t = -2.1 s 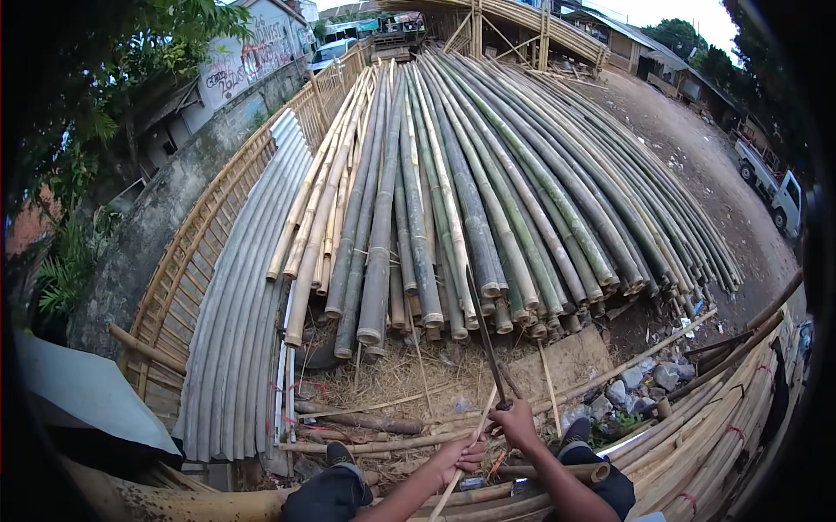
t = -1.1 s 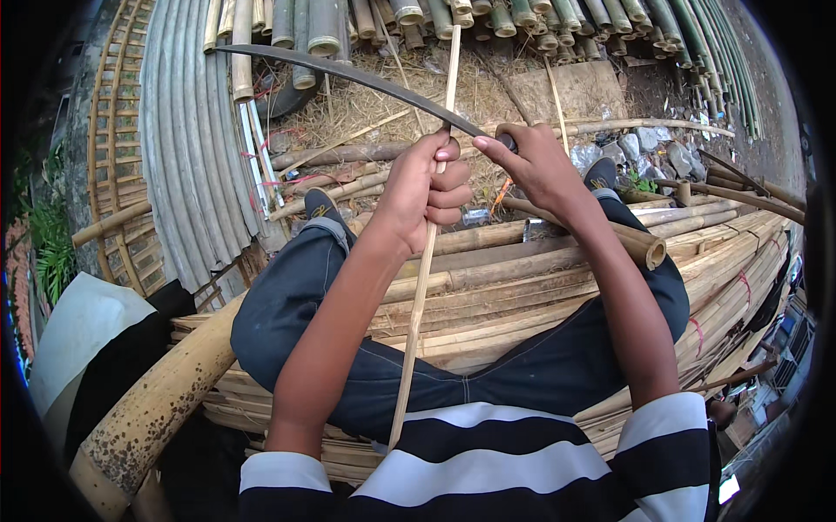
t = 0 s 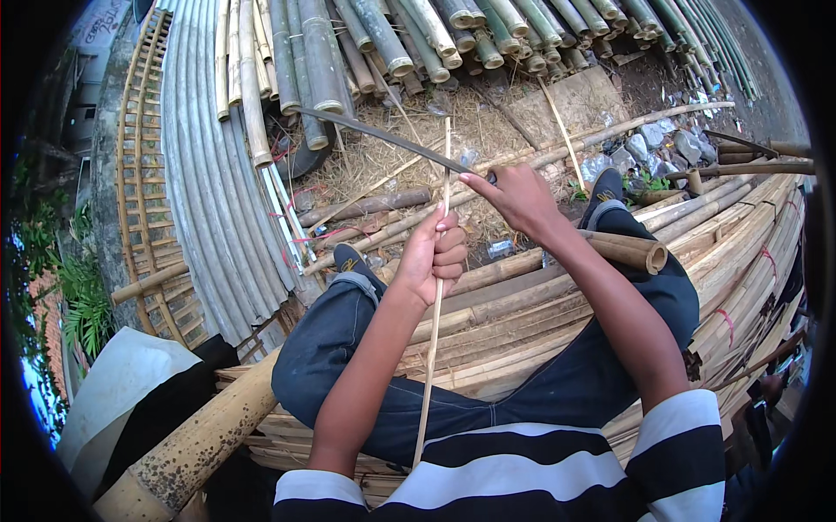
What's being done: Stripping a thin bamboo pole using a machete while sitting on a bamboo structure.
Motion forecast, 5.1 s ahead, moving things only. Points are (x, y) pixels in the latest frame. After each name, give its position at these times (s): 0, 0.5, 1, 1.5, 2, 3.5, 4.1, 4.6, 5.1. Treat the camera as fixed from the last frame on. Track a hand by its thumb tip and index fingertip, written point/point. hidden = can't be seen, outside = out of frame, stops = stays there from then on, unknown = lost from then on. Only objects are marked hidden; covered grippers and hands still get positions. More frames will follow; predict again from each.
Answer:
long dark machete: (411, 146) (514, 88) (402, 152) (404, 137) (518, 70) (501, 22) (371, 151) (518, 25) (528, 44)
thin pale bamboo strip: (439, 291) (431, 290) (441, 288) (432, 283) (457, 276) (425, 280) (435, 288) (435, 289) (489, 291)
left hand: (445, 205)/(442, 230) (434, 210)/(434, 243) (450, 238)/(450, 262) (428, 210)/(427, 247) (450, 226)/(452, 269) (413, 196)/(427, 234) (431, 203)/(440, 220) (427, 186)/(440, 217) (488, 235)/(491, 265)
right hand: (466, 177)/(504, 195) (532, 130)/(539, 171) (476, 182)/(511, 191) (479, 177)/(500, 196) (526, 118)/(537, 156) (528, 77)/(540, 134) (451, 173)/(481, 172) (531, 113)/(540, 127) (549, 114)/(558, 124)

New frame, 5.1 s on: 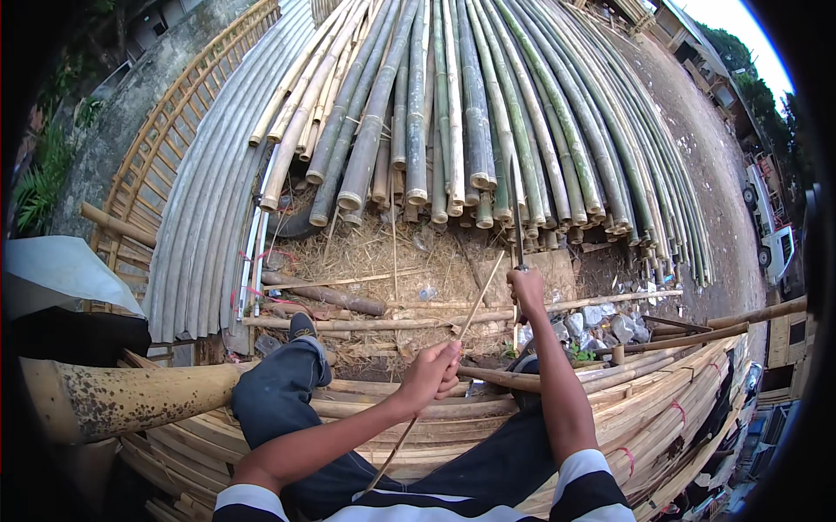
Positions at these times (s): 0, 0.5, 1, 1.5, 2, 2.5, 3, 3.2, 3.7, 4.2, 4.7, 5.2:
long dark machete: (517, 224) (440, 242) (404, 255) (519, 212) (532, 225) (482, 209) (373, 282) (521, 221) (358, 292) (471, 211) (552, 222) (510, 214)
thin pale bamboo strip: (441, 376) (418, 368) (407, 360) (409, 362) (414, 360) (417, 364) (402, 373) (447, 383) (411, 363) (411, 363) (405, 364) (430, 371)
left hand: (453, 338)/(447, 359) (436, 321)/(434, 342) (423, 308)/(420, 331) (428, 316)/(425, 335) (430, 317)/(427, 338) (437, 331)/(431, 350) (425, 325)/(426, 338) (446, 359)/(440, 375) (421, 317)/(419, 343) (431, 320)/(432, 333) (423, 315)/(422, 341) (433, 332)/(431, 362)
right hand: (510, 277)/(514, 286) (478, 299)/(487, 300) (471, 306)/(478, 306) (515, 285)/(519, 292) (523, 278)/(529, 287) (499, 280)/(502, 284) (451, 318)/(456, 314) (511, 277)/(517, 283) (448, 320)/(453, 316) (498, 294)/(502, 296) (526, 280)/(530, 289) (509, 276)/(515, 284)

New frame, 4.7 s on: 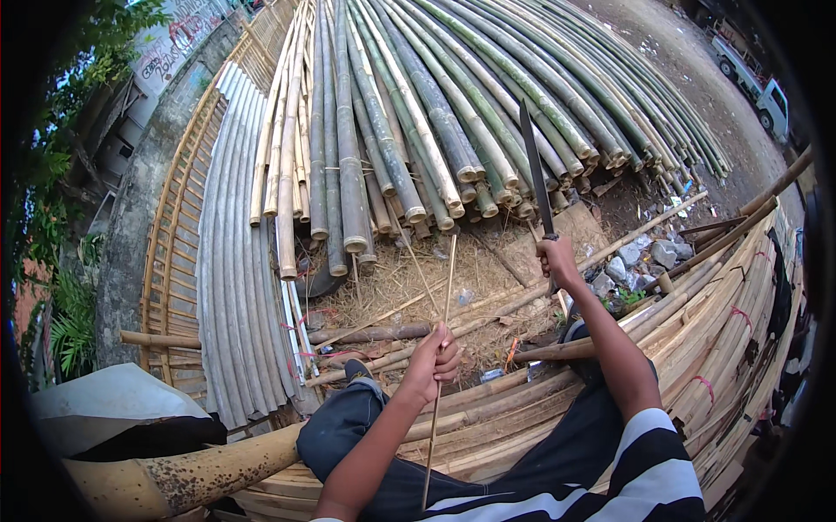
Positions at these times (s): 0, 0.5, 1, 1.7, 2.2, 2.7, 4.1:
long dark machete: (539, 187) (496, 197) (433, 234) (472, 183) (393, 287) (478, 202) (496, 201)
thin pale bamboo strip: (440, 372) (462, 372) (453, 376) (451, 367) (448, 374) (438, 370) (455, 374)
left hand: (442, 323)/(449, 346) (453, 335)/(460, 363) (457, 338)/(463, 361) (446, 325)/(453, 350) (449, 335)/(457, 359) (435, 315)/(445, 330) (455, 328)/(460, 344)
right hand: (538, 252)/(544, 259) (518, 255)/(528, 260) (494, 280)/(497, 281) (500, 257)/(508, 260) (478, 290)/(483, 288) (507, 270)/(513, 274) (512, 265)/(522, 270)

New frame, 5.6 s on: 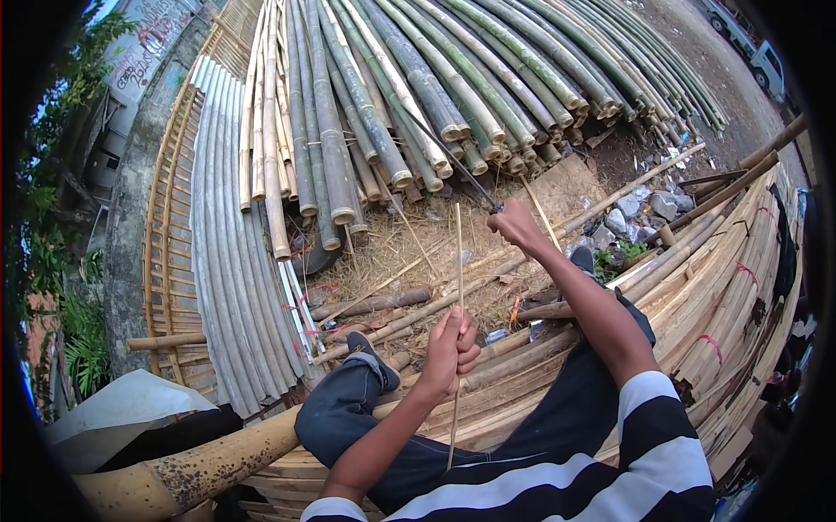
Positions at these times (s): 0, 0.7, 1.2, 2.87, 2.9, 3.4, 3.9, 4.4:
long dark machete: (464, 171) (477, 153) (391, 224) (433, 295) (459, 280) (417, 320) (426, 329) (405, 353)
thin pale bamboo strip: (461, 335) (450, 344) (441, 367) (458, 422) (464, 420) (446, 430) (455, 421) (452, 422)
left hand: (448, 306)/(457, 328) (451, 312)/(458, 332) (434, 311)/(442, 330) (455, 396)/(462, 404) (456, 396)/(463, 404) (440, 383)/(447, 390) (453, 382)/(459, 391) (445, 384)/(452, 394)
right hand: (493, 225)/(502, 232) (494, 215)/(503, 221) (478, 282)/(491, 277) (478, 343)/(488, 342) (485, 336)/(493, 338) (468, 359)/(482, 351) (476, 374)/(492, 370) (469, 383)/(480, 374)

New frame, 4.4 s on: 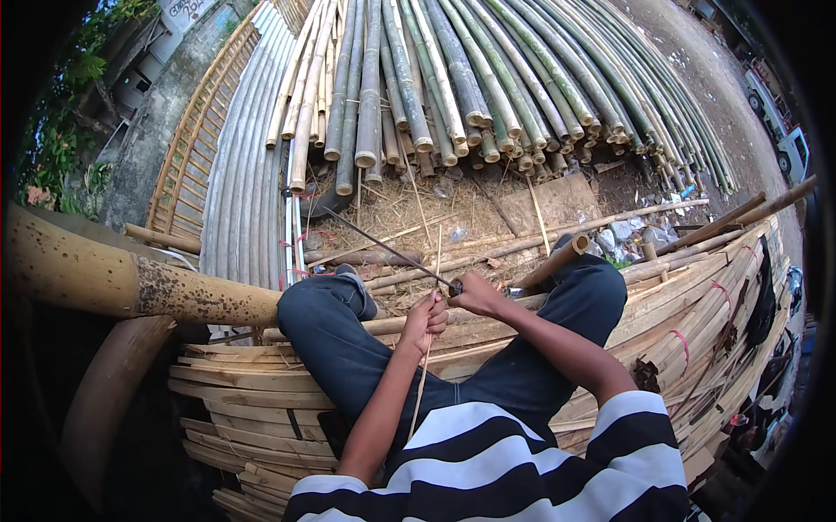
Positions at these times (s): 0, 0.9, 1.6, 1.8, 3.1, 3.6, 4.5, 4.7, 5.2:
long dark machete: (402, 257) (395, 250) (450, 220) (447, 214) (385, 261) (436, 197) (392, 263) (416, 240) (496, 207)
right hand: (453, 298)/(464, 295) (452, 293)/(460, 287) (475, 267)/(483, 268) (468, 262)/(478, 268) (459, 272)/(463, 268) (472, 258)/(479, 260) (460, 280)/(462, 275) (476, 266)/(479, 265) (499, 249)/(502, 255)

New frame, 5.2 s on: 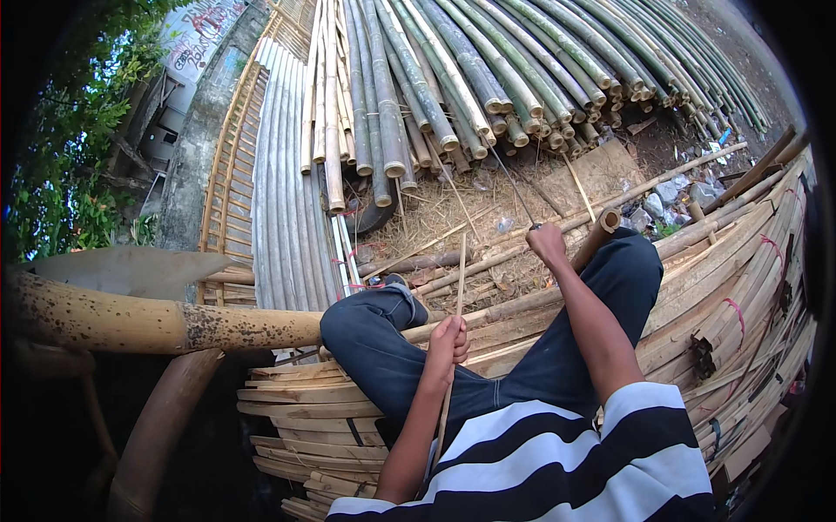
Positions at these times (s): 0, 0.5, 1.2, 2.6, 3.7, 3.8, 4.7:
long dark machete: (519, 196) (430, 231) (415, 257) (507, 181) (456, 201) (431, 248) (481, 203)
left hand: (457, 317)/(462, 329) (446, 306)/(450, 315) (444, 302)/(449, 316) (461, 310)/(466, 328) (447, 306)/(452, 321) (444, 303)/(449, 318) (450, 320)/(456, 339)
right hand: (529, 239)/(534, 244) (485, 272)/(496, 264) (479, 286)/(481, 279) (520, 235)/(527, 241) (491, 259)/(500, 262) (475, 280)/(484, 277) (500, 242)/(507, 246)

